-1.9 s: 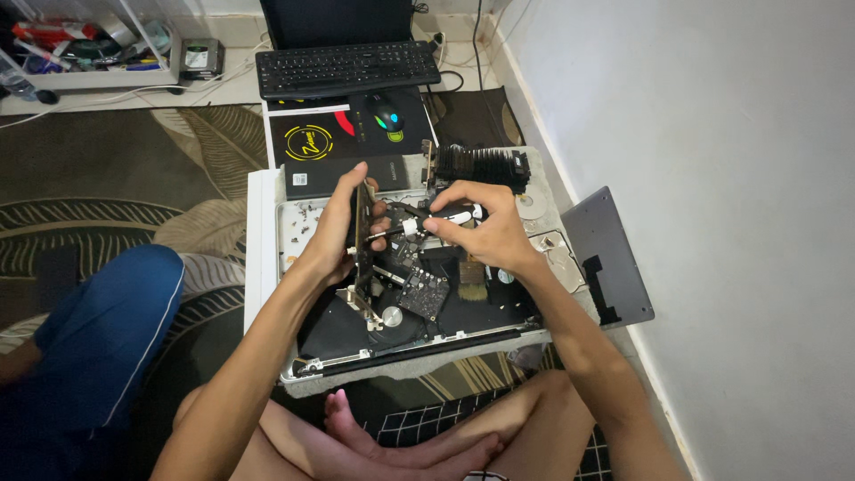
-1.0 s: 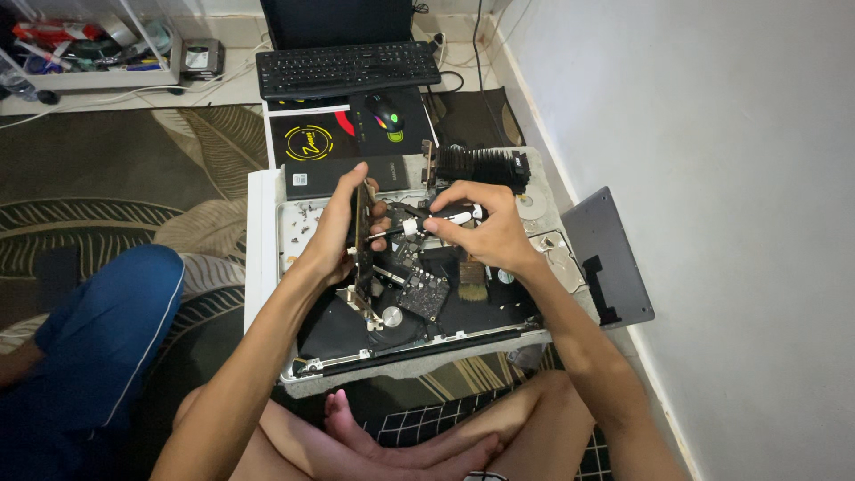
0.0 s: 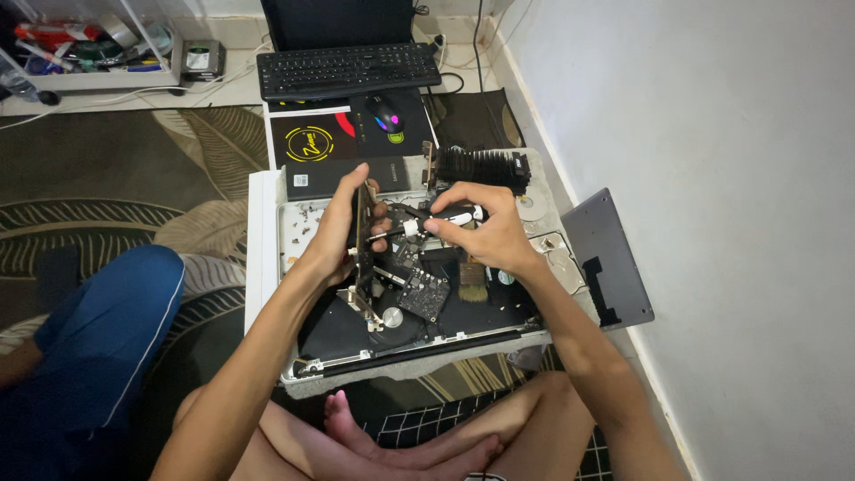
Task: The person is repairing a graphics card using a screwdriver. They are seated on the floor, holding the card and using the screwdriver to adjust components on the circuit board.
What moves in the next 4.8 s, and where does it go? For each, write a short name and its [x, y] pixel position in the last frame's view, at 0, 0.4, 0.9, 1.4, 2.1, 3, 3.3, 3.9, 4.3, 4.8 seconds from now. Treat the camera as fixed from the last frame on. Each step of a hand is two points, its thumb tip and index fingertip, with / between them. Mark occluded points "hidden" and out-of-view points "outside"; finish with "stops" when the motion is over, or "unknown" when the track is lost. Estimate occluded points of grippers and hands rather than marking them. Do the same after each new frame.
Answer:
graphics card circuit board with metal bracket: [363, 247] [364, 248] [358, 244] [359, 244] [353, 242] stops
black and white screwdriver: [425, 224] [425, 225] [427, 222] [424, 225] [414, 224] [403, 218] [414, 232] [404, 217] [410, 216] [411, 211]
left hand: [365, 163]/[378, 189] [367, 163]/[378, 188] [360, 159]/[375, 187] [359, 159]/[372, 185] [344, 154]/[359, 177] [334, 152]/[353, 181] [338, 151]/[357, 178] [339, 149]/[358, 179] [341, 153]/[355, 183] [342, 153]/[350, 187]
right hand: [426, 221]/[432, 208] [425, 220]/[432, 208] [427, 218]/[436, 206] [423, 222]/[433, 212] [411, 219]/[411, 218] [404, 221]/[390, 212] [411, 230]/[408, 247] [401, 226]/[403, 202] [408, 228]/[408, 211] [404, 220]/[404, 205]

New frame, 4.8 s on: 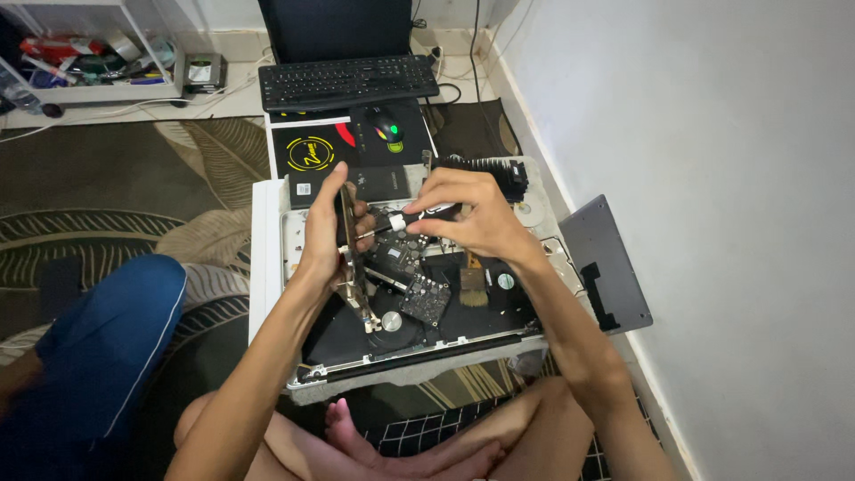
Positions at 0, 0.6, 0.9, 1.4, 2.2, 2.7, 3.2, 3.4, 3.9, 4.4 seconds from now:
right hand: [405, 228]/[404, 213] [410, 232]/[413, 218] [411, 229]/[409, 222] [412, 226]/[412, 225] [406, 241]/[404, 208] [417, 208]/[411, 221] [413, 225]/[408, 226] [409, 242]/[410, 218] [417, 214]/[407, 221] [412, 235]/[413, 216]

